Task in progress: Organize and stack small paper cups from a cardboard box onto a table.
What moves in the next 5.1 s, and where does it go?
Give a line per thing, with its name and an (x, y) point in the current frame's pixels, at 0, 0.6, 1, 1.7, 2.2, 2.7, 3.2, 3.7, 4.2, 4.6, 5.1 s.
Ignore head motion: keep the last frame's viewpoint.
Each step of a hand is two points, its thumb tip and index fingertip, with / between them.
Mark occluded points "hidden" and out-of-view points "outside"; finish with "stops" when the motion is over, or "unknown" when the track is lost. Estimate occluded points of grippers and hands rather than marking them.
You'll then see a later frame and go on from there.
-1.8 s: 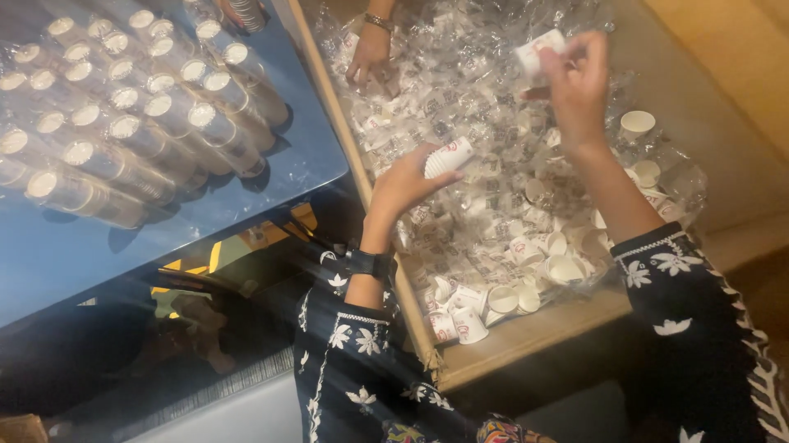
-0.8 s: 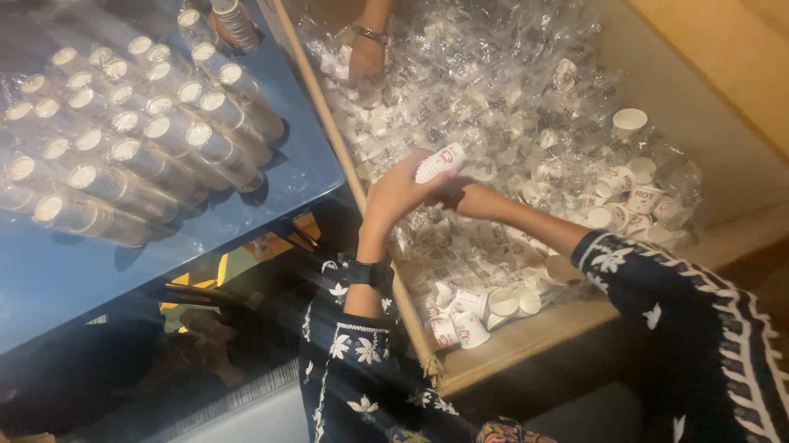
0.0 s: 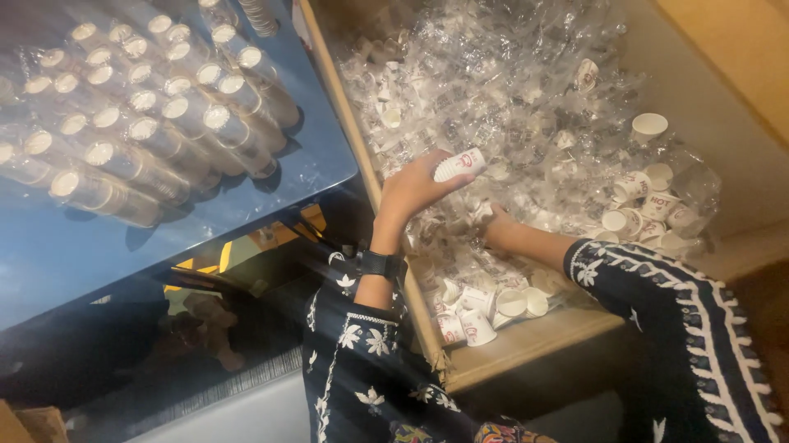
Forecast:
stack of white paper cups: (457, 166) (454, 154) (451, 156) (461, 156) (463, 158) (461, 158) (460, 161) (461, 160) (461, 169) (457, 153) (448, 138)
white paper cup: (482, 213) (515, 117) (468, 142) hidden hidden hidden hidden hidden hidden hidden hidden
white paper cup: hidden hidden hidden hidden (498, 136) (476, 151) hidden hidden hidden hidden hidden
white paper cup: hidden hidden hidden hidden hidden hidden (486, 246) (516, 153) (486, 146) (475, 141) hidden
left hand: (471, 179)/(452, 160) (467, 165)/(447, 143) (468, 167)/(447, 147) (470, 174)/(448, 144) (471, 179)/(450, 148) (468, 175)/(449, 145) (466, 179)/(448, 149) (468, 178)/(448, 147) (468, 185)/(454, 158) (469, 172)/(449, 140) (457, 158)/(438, 122)
right hand: (495, 251)/(488, 239) (511, 128)/(513, 100) (460, 158)/(467, 134) (502, 205)/(501, 192) (501, 127)/(495, 126) (510, 206)/(511, 206) (494, 253)/(488, 240) (521, 162)/(524, 142) (474, 151)/(484, 155) (467, 145)/(462, 147) (498, 196)/(503, 196)

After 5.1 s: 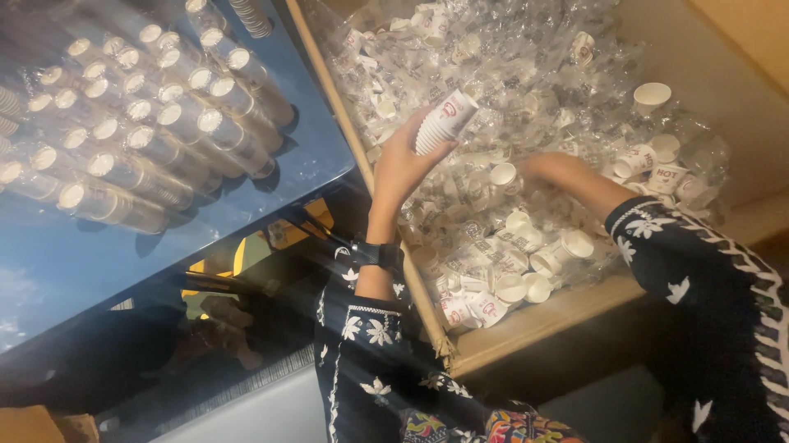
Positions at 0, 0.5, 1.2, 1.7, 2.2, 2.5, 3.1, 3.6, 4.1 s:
stack of white paper cups: (445, 123) (453, 123) (458, 133) (328, 105) (233, 190) (233, 183) (258, 188) stops
clear plastic sleeve: hidden hidden hidden hidden hidden hidden hidden (415, 175) (337, 347)
white paper cup: hidden (482, 162) (476, 118) hidden hidden hidden hidden hidden hidden
left hand: (456, 144)/(436, 108) (461, 148)/(441, 107) (467, 158)/(449, 122) (379, 136)/(344, 113) (270, 191)/(235, 197) (275, 190)/(233, 193) (290, 244)/(236, 243) (209, 378)/(207, 350) (255, 305)/(251, 274)
right hand: (506, 182)/(511, 181) (476, 178)/(474, 157) (467, 137)/(472, 101) (448, 156)/(437, 105) (470, 218)/(456, 202) (483, 223)/(470, 205) (463, 167)/(445, 150) (427, 135)/(421, 136) (280, 268)/(286, 273)

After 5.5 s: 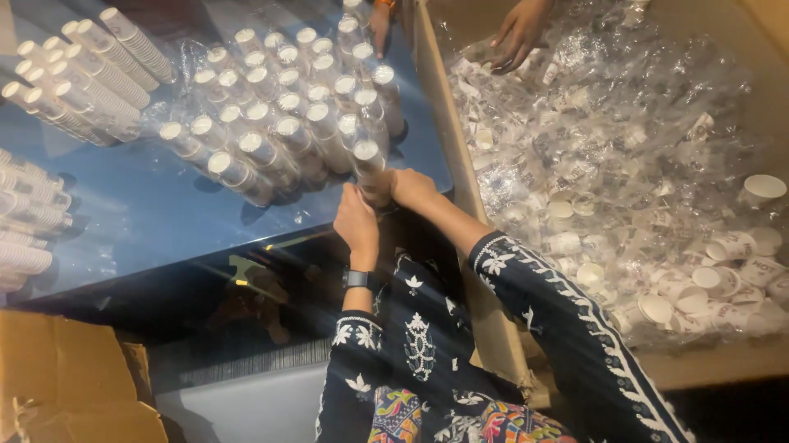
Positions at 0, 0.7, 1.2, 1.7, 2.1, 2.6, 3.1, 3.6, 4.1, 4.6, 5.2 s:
stack of white paper cups: (371, 172) (354, 268) (385, 278) (364, 238) (359, 248) (372, 190) (369, 188) (382, 194) (307, 201) (342, 170) (352, 179)
clear plastic sleeve: (371, 170) (353, 276) (386, 282) (361, 242) (358, 252) (371, 193) (371, 191) (379, 197) (307, 201) (342, 170) (352, 179)
left hand: (357, 191)/(355, 194) (330, 191)/(336, 194) (327, 239)/(329, 241) (346, 233)/(289, 203) (359, 221)/(358, 203) (360, 175)/(352, 163) (372, 197)/(364, 185) (355, 225)/(326, 208) (338, 199)/(317, 188) (359, 203)/(332, 184) (349, 291)/(329, 277)
right hand: (387, 183)/(380, 180) (378, 197)/(367, 202) (386, 256)/(372, 250) (355, 225)/(343, 217) (367, 216)/(358, 210) (395, 219)/(368, 191) (394, 204)/(380, 181) (395, 190)/(401, 183) (388, 215)/(386, 209) (404, 243)/(403, 236) (534, 113)/(525, 110)

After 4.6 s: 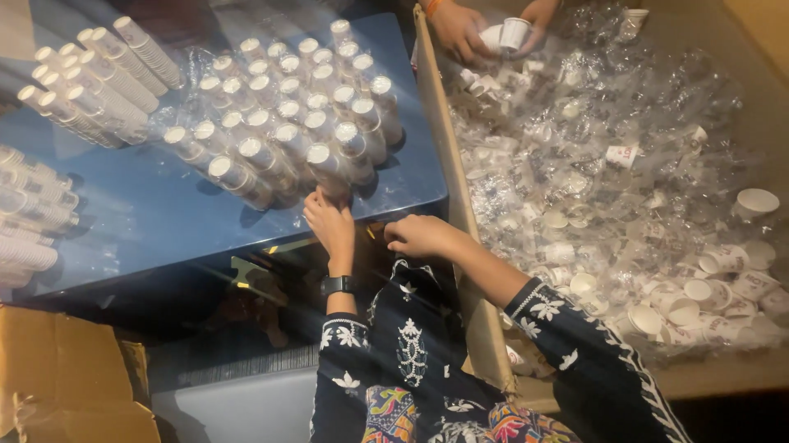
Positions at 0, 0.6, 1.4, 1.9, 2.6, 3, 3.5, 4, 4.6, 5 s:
stack of white paper cups: (329, 172) (348, 177) stops
clear plastic sleeve: (329, 172) (348, 177) stops
short stack of white paper cups: hidden hidden hidden hidden hidden (633, 209) (644, 208) (634, 197) (639, 202) (634, 190)
white paper cup: hidden hidden hidden hidden (601, 267) (655, 211) (654, 208) hidden hidden hidden
white paper cup: hidden hidden hidden hidden hidden hidden hidden hidden (621, 335) (715, 161)
left hand: (347, 205)/(319, 186) (335, 294)/(316, 280) (741, 300)/(753, 284) (645, 233)/(650, 226) (605, 214)/(610, 210) (628, 227)/(639, 191) (652, 228)/(652, 194) (640, 214)/(640, 184) (643, 220)/(654, 182) (642, 210)/(644, 168)
right hand: (391, 246)/(390, 239) (520, 119)/(511, 116) (652, 356)/(671, 358) (603, 330)/(603, 323) (599, 260)/(588, 250) (671, 208)/(680, 209) (656, 203)/(659, 205) (699, 277)/(713, 271) (607, 334)/(585, 306) (724, 157)/(730, 143)

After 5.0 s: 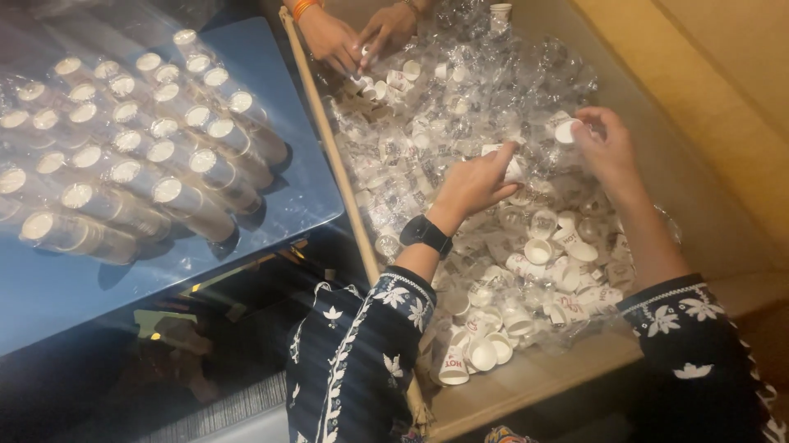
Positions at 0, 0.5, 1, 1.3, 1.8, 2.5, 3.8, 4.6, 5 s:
short stack of white paper cups: (509, 167) (509, 167) (488, 155) (513, 162) (512, 167) (516, 163) (494, 171) (507, 169) (526, 165)
white paper cup: (568, 130) (516, 159) hidden hidden hidden hidden hidden hidden hidden
white paper cup: hidden hidden hidden (506, 258) (579, 140) hidden hidden hidden hidden
white paper cup: hidden hidden hidden hidden hidden hidden (589, 248) (537, 176) (522, 166)
left hand: (519, 186)/(513, 145) (528, 184)/(502, 129) (494, 165)/(483, 138) (518, 180)/(512, 145) (522, 185)/(517, 144) (522, 181)/(517, 151) (501, 186)/(498, 157) (516, 188)/(509, 147) (534, 182)/(542, 131)
right hand: (574, 126)/(577, 113) (534, 148)/(517, 137) (529, 217)/(532, 221) (524, 252)/(519, 247) (590, 135)/(587, 124) (540, 175)/(543, 173) (551, 210)/(556, 216) (549, 165)/(555, 177) (521, 170)/(520, 179)

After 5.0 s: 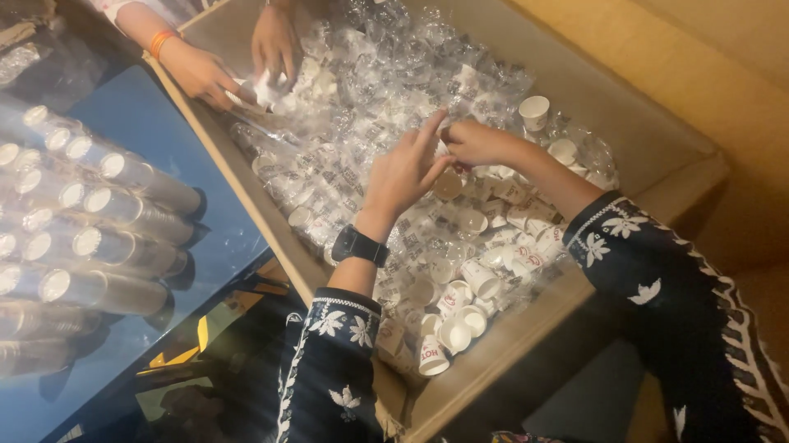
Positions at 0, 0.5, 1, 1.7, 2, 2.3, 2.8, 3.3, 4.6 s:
short stack of white paper cups: (438, 146) (427, 138) (415, 129) (419, 148) (423, 149) (425, 149) (397, 127) (407, 132) (422, 129)
white paper cup: hidden hidden hidden hidden (470, 141) (443, 110) hidden hidden hidden
left hand: (452, 160)/(440, 109) (434, 144)/(418, 114) (440, 137)/(396, 88) (437, 149)/(413, 119) (440, 159)/(413, 114) (445, 168)/(406, 101) (417, 124)/(372, 79) (421, 138)/(395, 95) (428, 151)/(414, 104)
right hand: (445, 147)/(448, 156) (452, 162)/(454, 161) (456, 94)/(451, 107) (463, 237)/(470, 221) (463, 156)/(472, 125) (443, 109)/(438, 98) (448, 135)/(447, 137) (441, 149)/(432, 154) (469, 162)/(459, 141)

